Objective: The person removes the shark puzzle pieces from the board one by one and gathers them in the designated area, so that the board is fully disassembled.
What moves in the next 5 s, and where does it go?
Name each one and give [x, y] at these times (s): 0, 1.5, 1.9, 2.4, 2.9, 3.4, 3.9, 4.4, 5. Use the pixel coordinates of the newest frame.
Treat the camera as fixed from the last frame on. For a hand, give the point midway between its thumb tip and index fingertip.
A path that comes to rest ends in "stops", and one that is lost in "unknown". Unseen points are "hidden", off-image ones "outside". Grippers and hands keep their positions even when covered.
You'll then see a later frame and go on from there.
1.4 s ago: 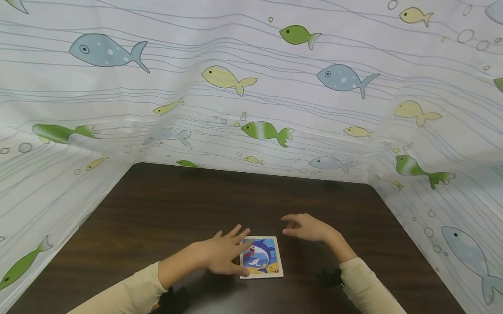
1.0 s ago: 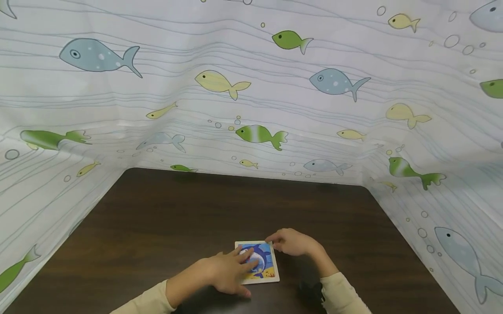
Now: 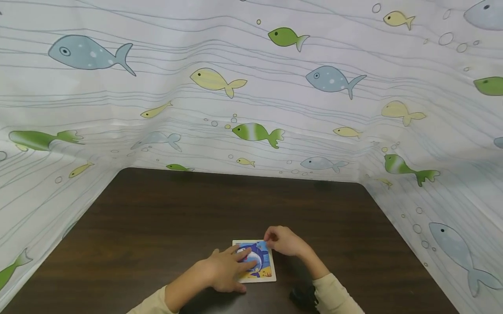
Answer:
dark blue shark fin puzzle piece: [252, 247] [252, 247] [252, 247] [252, 247] [246, 243] [252, 236] [288, 240] stops
right hand: [262, 246] [257, 251] [254, 253] [251, 249] [248, 249] [257, 239] [292, 243] [292, 243] [275, 239]

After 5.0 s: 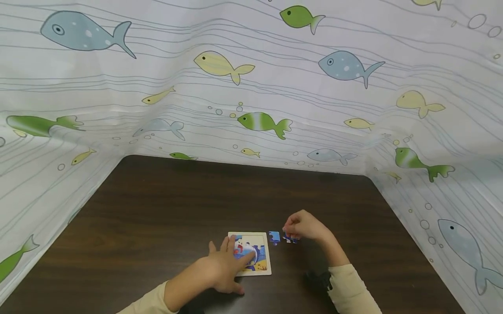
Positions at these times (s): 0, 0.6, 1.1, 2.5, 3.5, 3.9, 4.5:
blue and white corner puzzle piece: [237, 240] [237, 240] [236, 245] [236, 245] [293, 228] [313, 234] [316, 237]
right hand: [280, 233] [240, 241] [236, 241] [233, 248] [294, 233] [315, 238] [320, 242]

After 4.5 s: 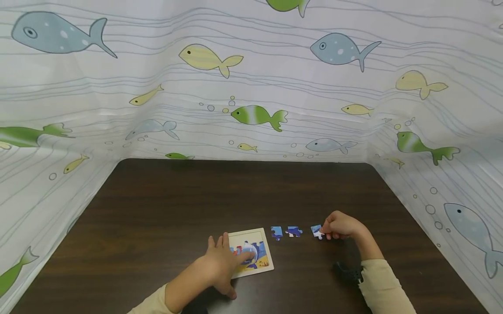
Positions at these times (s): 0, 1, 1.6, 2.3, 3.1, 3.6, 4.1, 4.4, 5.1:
right hand: [322, 235] [317, 229] [266, 231] [260, 240] [260, 236] [259, 239] [257, 247] [258, 251] [258, 252]

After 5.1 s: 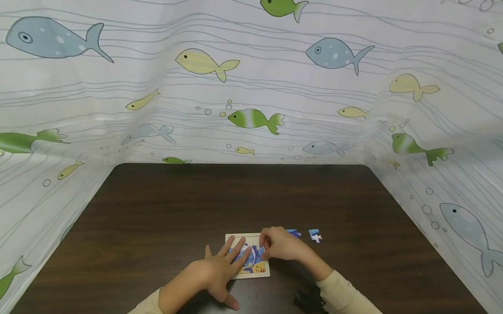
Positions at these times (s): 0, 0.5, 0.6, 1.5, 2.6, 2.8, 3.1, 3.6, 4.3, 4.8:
blue and purple edge puzzle piece: [259, 253] [267, 244] [271, 243] [317, 252] [318, 256] stops
right hand: [257, 255] [265, 244] [270, 242] [319, 252] [322, 257] [319, 254] [292, 243] [244, 242] stops

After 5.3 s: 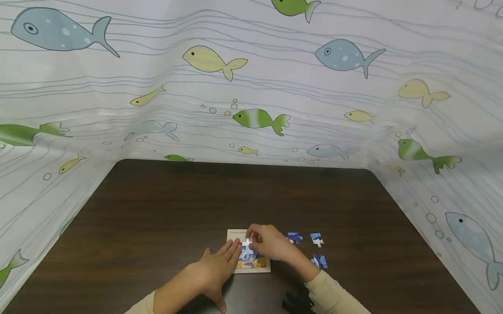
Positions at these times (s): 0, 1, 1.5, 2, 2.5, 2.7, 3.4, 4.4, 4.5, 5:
white and blue shark belly puzzle piece: [248, 248] [264, 243] [292, 247] [302, 252] [264, 243] [255, 246] [249, 247] stops
joined yellow and blue puzzle pieces: [255, 263] [269, 257] [296, 264] [307, 267] [269, 257] [260, 260] [256, 260] stops
right hand: [243, 245] [260, 237] [289, 242] [299, 245] [260, 237] [252, 239] [244, 241] stops

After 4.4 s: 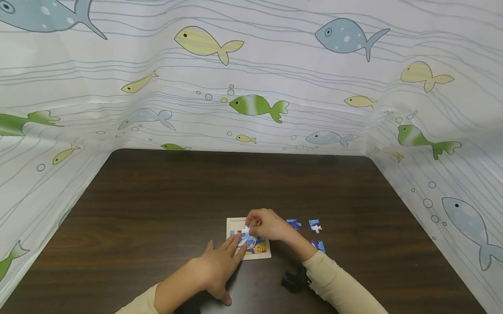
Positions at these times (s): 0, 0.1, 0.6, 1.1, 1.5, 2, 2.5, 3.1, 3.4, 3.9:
white and blue shark belly puzzle piece: [248, 235] [248, 236] [248, 236] [247, 237] [245, 237] [248, 237] [249, 232] [293, 233] [302, 243] [300, 245]
right hand: [244, 231] [244, 231] [245, 231] [245, 233] [244, 234] [246, 237] [249, 228] [292, 231] [301, 241] [299, 241]

